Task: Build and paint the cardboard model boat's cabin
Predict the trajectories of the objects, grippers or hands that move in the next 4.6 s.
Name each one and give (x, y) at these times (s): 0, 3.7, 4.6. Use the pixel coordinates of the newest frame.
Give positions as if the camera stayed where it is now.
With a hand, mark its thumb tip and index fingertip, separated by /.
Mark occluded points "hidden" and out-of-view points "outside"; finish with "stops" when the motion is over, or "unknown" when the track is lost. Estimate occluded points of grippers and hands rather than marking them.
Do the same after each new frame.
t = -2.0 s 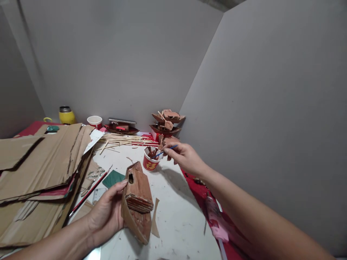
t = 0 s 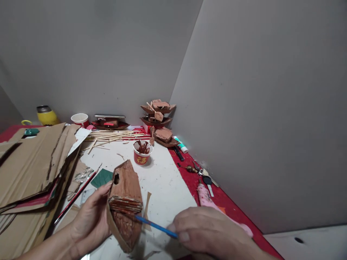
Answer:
blue paintbrush: (158, 227) (179, 231) (180, 233)
right hand: (191, 255)/(173, 241) (217, 247)/(201, 254) (220, 259)/(200, 258)

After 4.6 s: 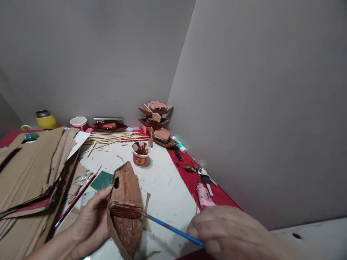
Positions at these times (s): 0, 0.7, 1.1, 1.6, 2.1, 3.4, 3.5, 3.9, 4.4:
blue paintbrush: (176, 230) (168, 237) (159, 230) (157, 232) (158, 237) (174, 232) (166, 235) (169, 231) hidden
right hand: (213, 254)/(196, 253) (199, 255)/(180, 246) (193, 258)/(180, 256) (185, 258)/(170, 251) outside/(172, 258) (223, 251)/(198, 249) (196, 257)/(182, 254) (205, 256)/(188, 250) unknown

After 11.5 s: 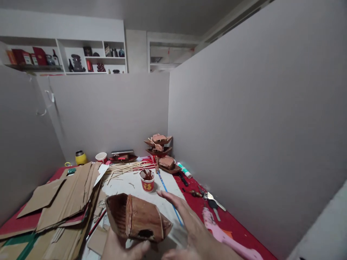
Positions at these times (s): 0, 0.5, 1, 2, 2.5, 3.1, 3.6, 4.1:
brown cardboard model boat: (138, 217) (153, 241) outside (124, 252) (123, 259) (117, 258) outside outside
blue paintbrush: (170, 197) (170, 218) outside outside outside outside outside outside
left hand: (149, 238)/(145, 220) outside/(162, 241) outside (113, 227)/(138, 236) (112, 231)/(131, 229) (106, 235)/(121, 228) (100, 245)/(121, 233) (107, 237)/(121, 233)
right hand: outside/(164, 194) outside/(158, 212) outside outside outside outside outside outside

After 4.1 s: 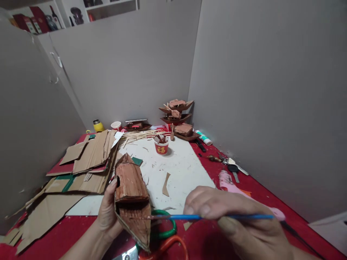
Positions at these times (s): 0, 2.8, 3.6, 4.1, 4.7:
brown cardboard model boat: (132, 198) (128, 173) (125, 165) (132, 146) (146, 143)
red cup of brown paint: (162, 145) (144, 136) stops
left hand: (122, 180)/(135, 178) (112, 168)/(122, 166) (103, 165)/(127, 160) (122, 146)/(126, 139) (141, 136)/(146, 136)
right hand: (221, 221)/(205, 217) (148, 134)/(150, 131) (159, 172)/(161, 168) (156, 178)/(160, 148) (169, 159)/(175, 136)

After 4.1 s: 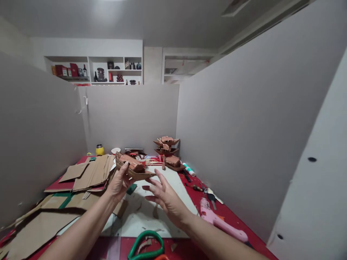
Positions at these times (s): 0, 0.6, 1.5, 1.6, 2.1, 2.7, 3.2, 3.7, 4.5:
brown cardboard model boat: (133, 167) (144, 167) (148, 172) (157, 170) (164, 180) stops
scissors with green and orange handles: (142, 251) (142, 251) (142, 251) (142, 251) (142, 251) (142, 251) outside (209, 209) (233, 241)
left hand: (129, 163)/(131, 159) (141, 159)/(145, 160) (120, 172)/(129, 174) (122, 174)/(130, 176) (132, 183)/(133, 189) (130, 213)/(126, 219) (123, 214)/(119, 199) (165, 238)/(159, 214) outside
right hand: (151, 184)/(155, 169) (161, 176)/(165, 162) (162, 186)/(160, 184) (165, 182)/(163, 181) (170, 195)/(165, 188) (153, 251)/(146, 230) outside (200, 247)/(206, 248) outside

